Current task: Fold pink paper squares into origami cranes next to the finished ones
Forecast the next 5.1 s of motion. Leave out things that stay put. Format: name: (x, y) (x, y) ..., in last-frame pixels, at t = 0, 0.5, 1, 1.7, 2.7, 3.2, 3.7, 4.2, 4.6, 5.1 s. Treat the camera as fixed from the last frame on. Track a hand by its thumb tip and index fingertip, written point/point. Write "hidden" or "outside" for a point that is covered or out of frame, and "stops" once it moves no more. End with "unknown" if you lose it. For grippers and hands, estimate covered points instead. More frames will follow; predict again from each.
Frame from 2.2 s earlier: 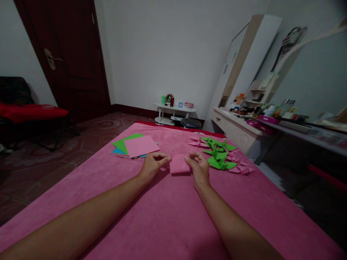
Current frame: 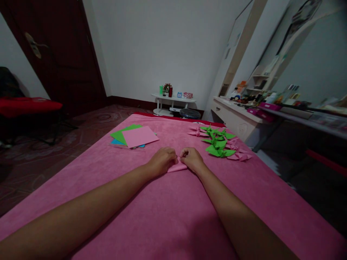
folded pink paper: (178, 166) (177, 166) (177, 166) (182, 165) (177, 167) (177, 165) (178, 158) (179, 151) (177, 140) (177, 145)
left hand: (174, 161)/(177, 164) (173, 165)/(177, 165) (175, 164)/(177, 164) (187, 169)/(177, 163) (171, 175)/(177, 161) (171, 176)/(179, 149) (173, 166)/(175, 146) (176, 157)/(172, 165) (175, 150)/(172, 159) (177, 152)/(173, 160)
right hand: (183, 160)/(180, 157) (183, 160)/(179, 159) (182, 160)/(179, 159) (182, 160)/(180, 159) (180, 159)/(181, 154) (179, 159)/(181, 156) (181, 151)/(183, 143) (184, 141)/(187, 135) (170, 150)/(171, 154) (174, 148)/(175, 154)

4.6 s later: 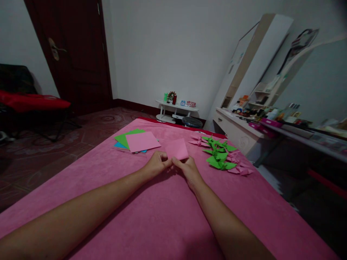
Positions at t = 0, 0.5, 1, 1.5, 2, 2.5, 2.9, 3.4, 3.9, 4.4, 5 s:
folded pink paper: (179, 149) (179, 154) (175, 150) (174, 150) (173, 148) (172, 150) (175, 150) (185, 147) (180, 154) (178, 152) (174, 147)
left hand: (177, 159)/(173, 168) (178, 161)/(174, 169) (173, 156)/(166, 163) (170, 156)/(162, 161) (174, 159)/(174, 164) (169, 160)/(165, 163) (165, 157)/(164, 161) (170, 154)/(171, 159) (177, 162)/(171, 171) (173, 160)/(168, 169) (175, 160)/(174, 163)
right hand: (172, 158)/(173, 163) (176, 157)/(177, 163) (182, 154)/(181, 162) (179, 158)/(179, 163) (175, 158)/(176, 165) (175, 160)/(180, 168) (179, 160)/(183, 167) (190, 157)/(192, 162) (176, 164)/(179, 167) (183, 161)/(185, 165) (178, 158)/(181, 163)

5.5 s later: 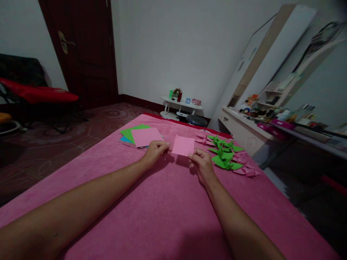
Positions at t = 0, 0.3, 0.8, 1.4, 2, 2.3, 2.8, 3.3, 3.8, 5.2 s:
folded pink paper: (183, 146) (182, 157) (182, 147) (179, 144) (185, 146) (176, 153) (169, 172) (192, 153) (181, 149) (173, 155)
left hand: (171, 144)/(171, 153) (177, 150)/(177, 152) (181, 154)/(174, 155) (181, 154)/(179, 158) (173, 147)/(170, 153) (174, 143)/(173, 142) (181, 156)/(175, 161) (169, 140)/(157, 149) (179, 149)/(176, 160) (178, 156)/(175, 155)
right hand: (189, 155)/(192, 160) (191, 159)/(194, 163) (186, 152)/(188, 160) (183, 153)/(181, 160) (190, 153)/(189, 161) (183, 160)/(183, 169) (178, 162)/(179, 168) (197, 152)/(200, 158) (188, 151)/(188, 158) (185, 161)/(182, 145)

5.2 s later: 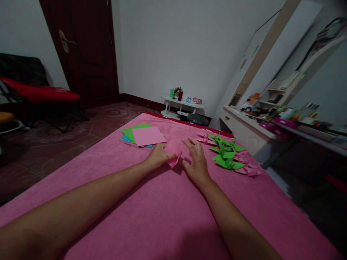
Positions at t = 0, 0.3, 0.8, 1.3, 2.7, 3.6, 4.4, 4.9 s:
folded pink paper: (174, 154) (177, 155) (167, 174) (167, 177) (167, 179) stops
left hand: (179, 155)/(176, 154) (175, 151)/(170, 150) (159, 169)/(162, 151) (156, 193)/(169, 190) (159, 196)/(175, 190) (162, 193)/(173, 190) (161, 196)/(175, 189) (160, 199)/(175, 191)
right hand: (186, 160)/(183, 144) (196, 165)/(183, 163) (181, 179)/(176, 185) (182, 184)/(177, 187) (181, 182)/(177, 180) stops

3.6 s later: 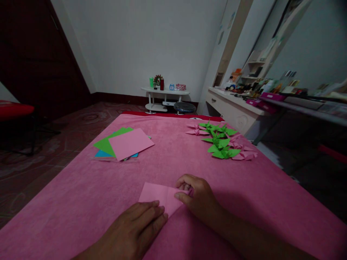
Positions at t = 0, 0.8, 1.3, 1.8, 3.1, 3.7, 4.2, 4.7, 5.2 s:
folded pink paper: (164, 199) (164, 198) (163, 199) (164, 196) (175, 195) (171, 194) (168, 194) (167, 196) (162, 191)
left hand: (156, 231)/(170, 216) (155, 234)/(172, 215) (155, 236)/(172, 216) (168, 226)/(173, 223) (176, 216)/(179, 211) (173, 215)/(175, 212) (175, 220)/(177, 216) (177, 217)/(178, 215) (173, 232)/(173, 224)
right hand: (179, 195)/(178, 192) (179, 194)/(176, 195) (179, 193)/(176, 194) (178, 193)/(176, 194) (198, 191)/(193, 193) (186, 199)/(187, 193) (185, 194)/(190, 196) (190, 196)/(193, 197) outside/(161, 207)

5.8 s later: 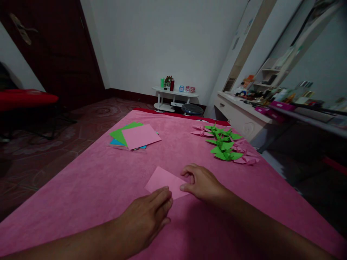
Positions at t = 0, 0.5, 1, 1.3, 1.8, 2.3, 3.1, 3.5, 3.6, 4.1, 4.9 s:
folded pink paper: (169, 183) (173, 153) (173, 156) (171, 157) (169, 157) (169, 157) (170, 160) (170, 160) (170, 160) (174, 160) (172, 167)
left hand: (169, 217)/(175, 201) (163, 176)/(162, 180) (172, 163)/(165, 151) (169, 163)/(167, 155) (168, 164)/(167, 157) (170, 165)/(169, 166) (170, 165)/(168, 172) (172, 170)/(169, 172) (173, 171)/(169, 171) (173, 168)/(171, 164) (170, 162)/(166, 166)
right hand: (184, 186)/(183, 176) (179, 164)/(183, 163) (178, 165)/(178, 164) (176, 166)/(177, 166) (177, 166)/(180, 159) (180, 163)/(183, 165) (180, 163)/(184, 168) (180, 164)/(186, 164) (181, 164)/(188, 158) (183, 163)/(192, 156) (188, 158)/(184, 157)

